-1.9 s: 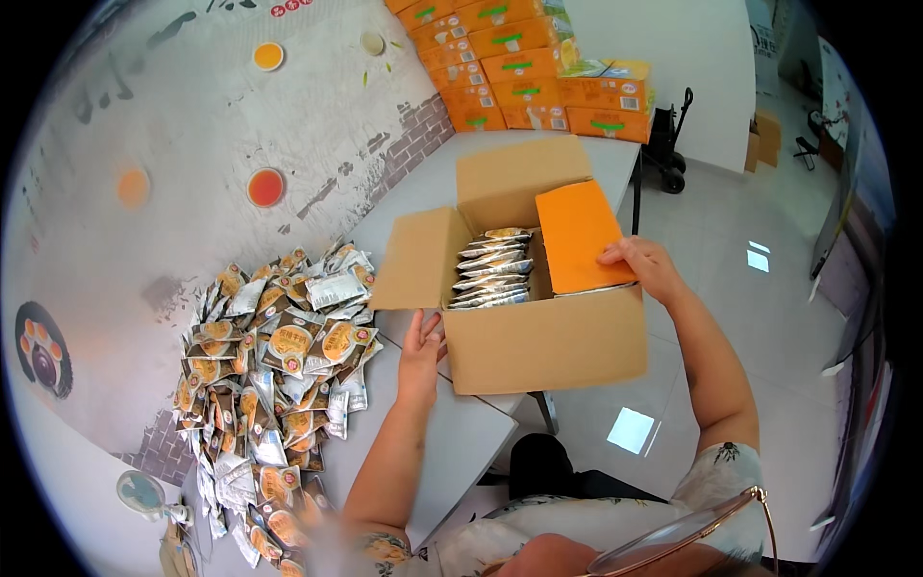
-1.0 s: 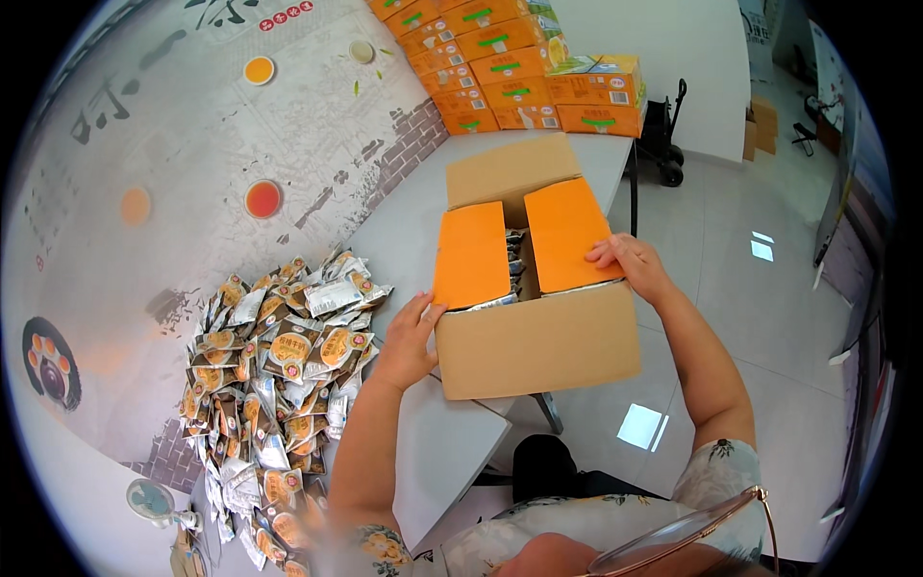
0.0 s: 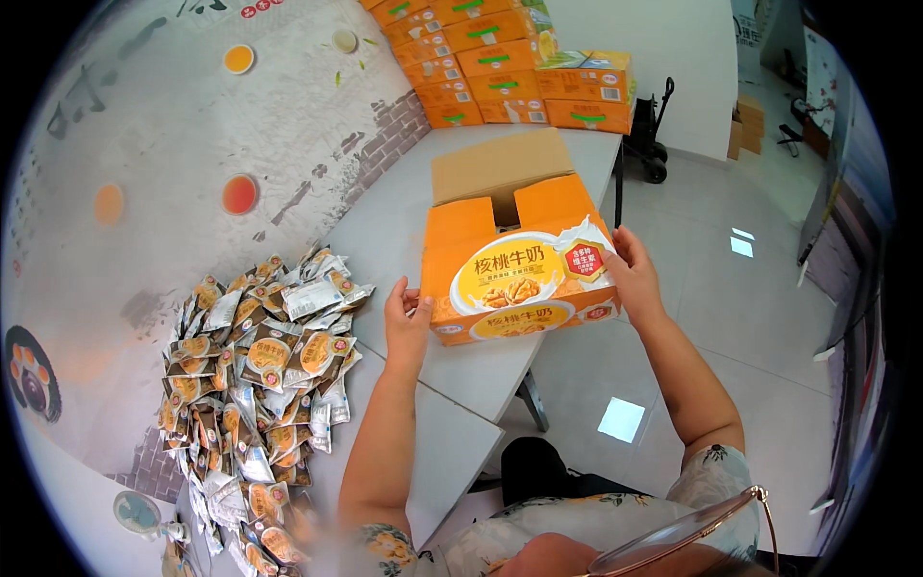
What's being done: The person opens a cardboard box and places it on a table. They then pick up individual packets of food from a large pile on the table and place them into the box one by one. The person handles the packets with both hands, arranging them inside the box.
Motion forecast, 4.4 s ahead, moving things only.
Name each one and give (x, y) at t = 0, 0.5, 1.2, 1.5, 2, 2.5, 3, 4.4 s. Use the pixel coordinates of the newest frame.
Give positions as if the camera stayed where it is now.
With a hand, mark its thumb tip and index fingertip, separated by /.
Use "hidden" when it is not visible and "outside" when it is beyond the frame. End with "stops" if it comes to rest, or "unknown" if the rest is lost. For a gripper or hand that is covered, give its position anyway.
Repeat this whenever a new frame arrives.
orange walnut milk carton: (516, 252) (507, 249) (500, 235) (502, 230) (502, 230) (506, 236) (499, 266) (540, 236)
left hand: (427, 298)/(403, 281) (422, 282)/(424, 273) (422, 271)/(426, 264) (424, 275)/(431, 270) (429, 275)/(427, 284) (430, 281)/(428, 289) (408, 295)/(410, 304) (467, 277)/(480, 289)
right hand: (608, 249)/(618, 229) (599, 240)/(602, 228) (601, 255)/(603, 239) (594, 265)/(598, 248) (588, 275)/(593, 259) (581, 277)/(594, 269) (595, 171)/(578, 195) (587, 176)/(597, 208)

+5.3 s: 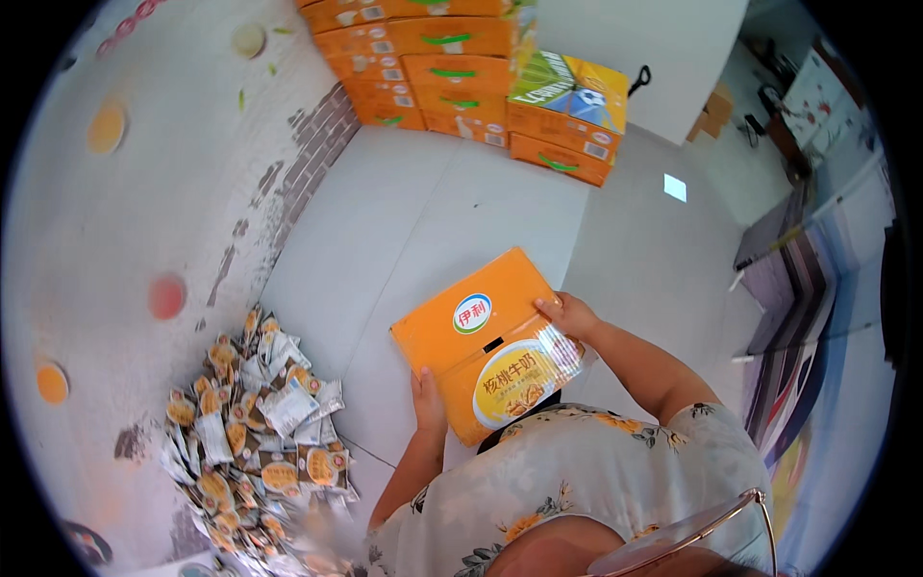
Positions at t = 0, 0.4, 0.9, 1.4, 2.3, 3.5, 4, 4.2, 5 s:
orange walnut milk carton: (490, 346) (504, 342) (629, 293) (695, 254) (683, 144) (587, 75) (551, 57) (546, 55) (504, 69)
left hand: (424, 369)/(425, 356) (430, 371)/(445, 364) (555, 310)/(565, 308) (648, 237)/(650, 246) (641, 138)/(640, 146) (563, 106)/(563, 112) (529, 83)/(531, 90) (523, 79)/(528, 87) (487, 92)/(494, 102)
right hand: (536, 301)/(547, 303) (539, 304)/(544, 312) (654, 278)/(645, 294) (718, 271)/(707, 283) (706, 158)/(699, 174) (592, 69)/(599, 82) (559, 58)/(567, 69) (558, 54)/(569, 65) (514, 67)/(522, 74)

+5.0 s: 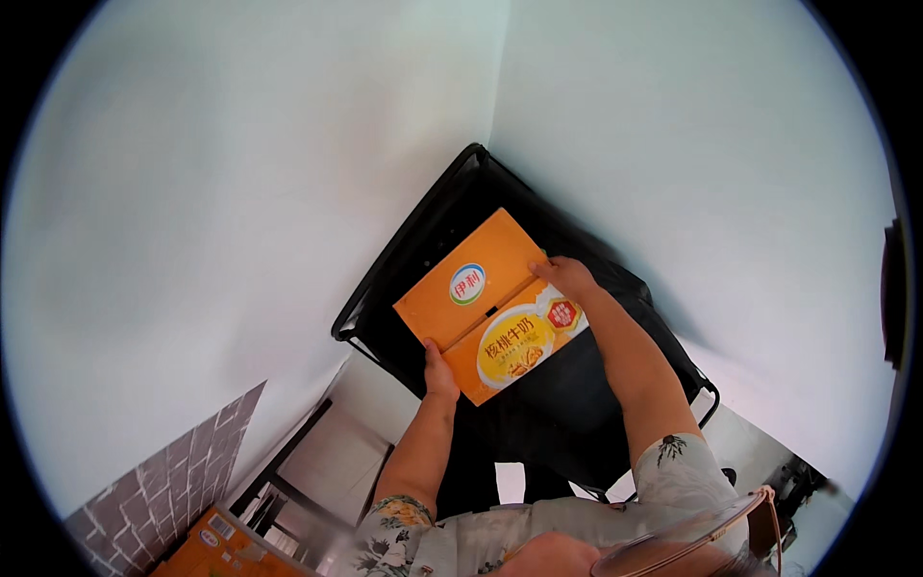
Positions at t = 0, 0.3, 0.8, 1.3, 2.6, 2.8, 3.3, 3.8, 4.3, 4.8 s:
orange walnut milk carton: (490, 307) (479, 284) (474, 275) (477, 280) (477, 280) (477, 280) (477, 280) (477, 280) hidden hidden
left hand: (425, 340)/(442, 337) (425, 321)/(439, 320) (427, 313)/(436, 320) (444, 372)/(450, 370) outside outside outside outside outside outside
right hand: (531, 265)/(547, 267) (511, 244)/(528, 242) (522, 268)/(532, 252) (546, 440)/(554, 440) outside outside outside outside outside outside

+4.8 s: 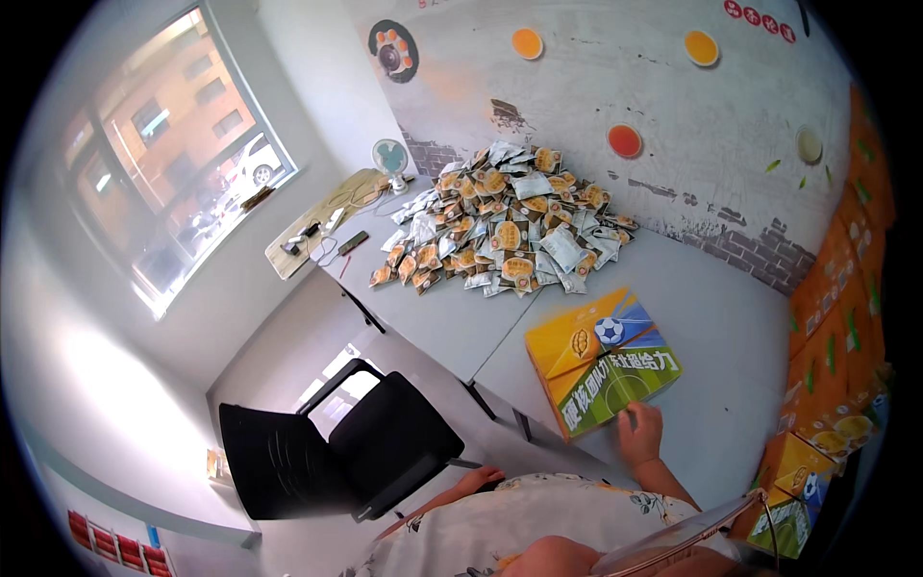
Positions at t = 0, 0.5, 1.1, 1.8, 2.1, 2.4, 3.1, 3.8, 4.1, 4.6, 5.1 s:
carton with soccer ball print: (601, 361) (591, 358) (584, 358) (579, 356) (580, 356) (567, 355) (562, 353) (579, 348) (581, 352) (569, 351) (571, 355)
left hand: (501, 473)/(500, 473) (558, 415)/(563, 405) (541, 403)/(550, 391) (558, 409)/(555, 407) (545, 387)/(548, 381) (462, 358)/(460, 352) (525, 392)/(524, 366) (529, 387)/(522, 364) (540, 381)/(531, 356) (573, 360)/(566, 352) (540, 402)/(536, 399)
right hand: (621, 420)/(632, 409) (620, 395)/(650, 370) (615, 392)/(640, 367) (616, 388)/(640, 361) (618, 387)/(642, 360) (613, 387)/(637, 361) (557, 376)/(563, 352) (637, 345)/(646, 339) (626, 396)/(644, 369) (614, 395)/(633, 379) (588, 401)/(595, 390)

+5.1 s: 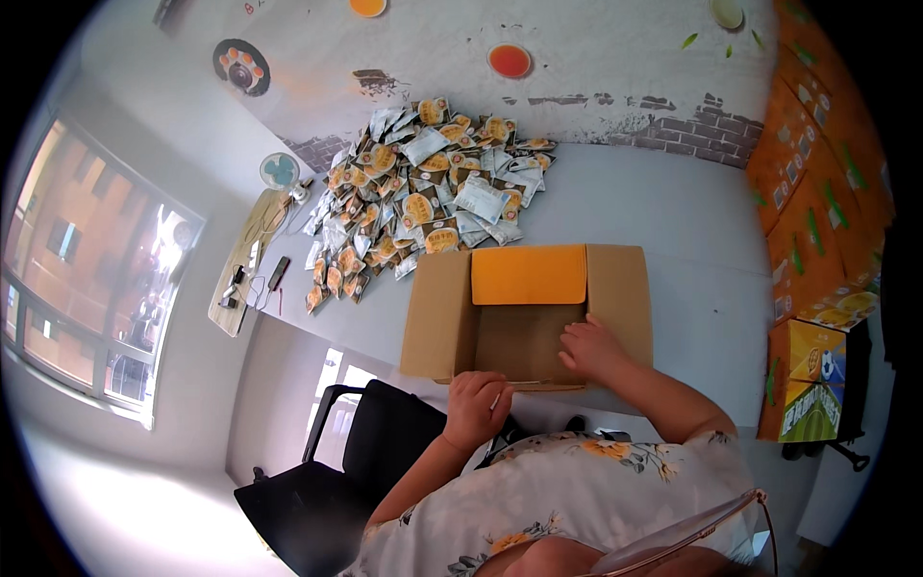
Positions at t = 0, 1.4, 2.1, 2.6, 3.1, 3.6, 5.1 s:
carton with soccer ball print: (528, 317) (550, 336) (523, 346) (507, 324) (513, 338) (536, 336) (526, 318)
left hand: (511, 390)/(506, 388) (572, 423)/(585, 394) (528, 422)/(531, 407) (494, 397)/(494, 387) (502, 413)/(502, 403) (505, 408)/(499, 402) (494, 388)/(483, 381)
right hand: (565, 356)/(568, 340) (552, 265)/(558, 239) (521, 269)/(523, 249) (525, 250)/(531, 231) (510, 279)/(513, 248) (538, 284)/(545, 250) (538, 281)/(542, 241)

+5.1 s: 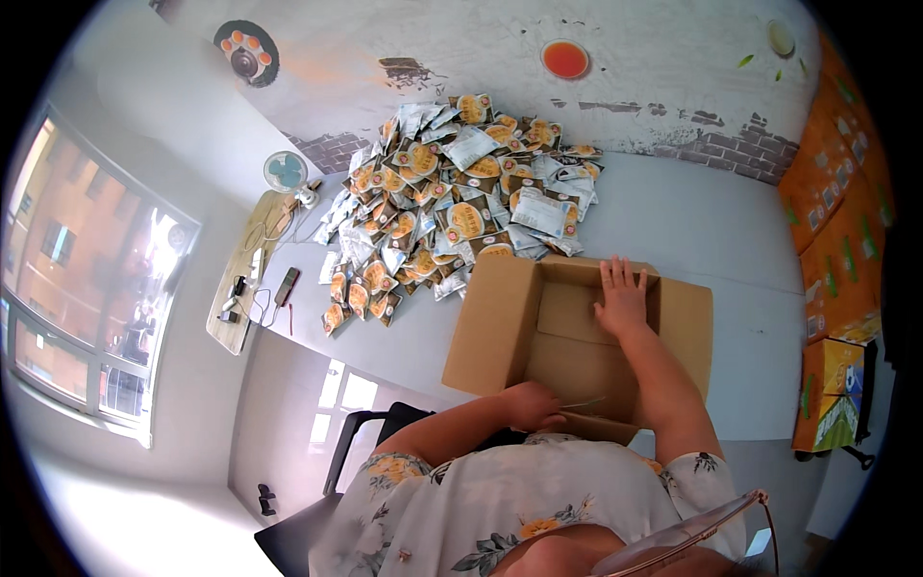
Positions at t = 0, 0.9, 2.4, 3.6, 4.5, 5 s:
black office chair: (361, 454) hidden (421, 440) (430, 442) (407, 423) (407, 423)
brown and yellow milk packet: (358, 299) (358, 299) (358, 299) (358, 299) (358, 299) (386, 297)
left hand: (559, 422)/(544, 415) (479, 386)/(498, 358) (353, 395)/(354, 397) (371, 407)/(372, 410) (365, 319)/(357, 305) (380, 280)/(382, 276)
right hand: (600, 305)/(606, 262) (585, 297)/(613, 275) (494, 499)/(511, 508) (502, 474)/(501, 488) (423, 412)/(420, 408) (391, 316)/(402, 313)

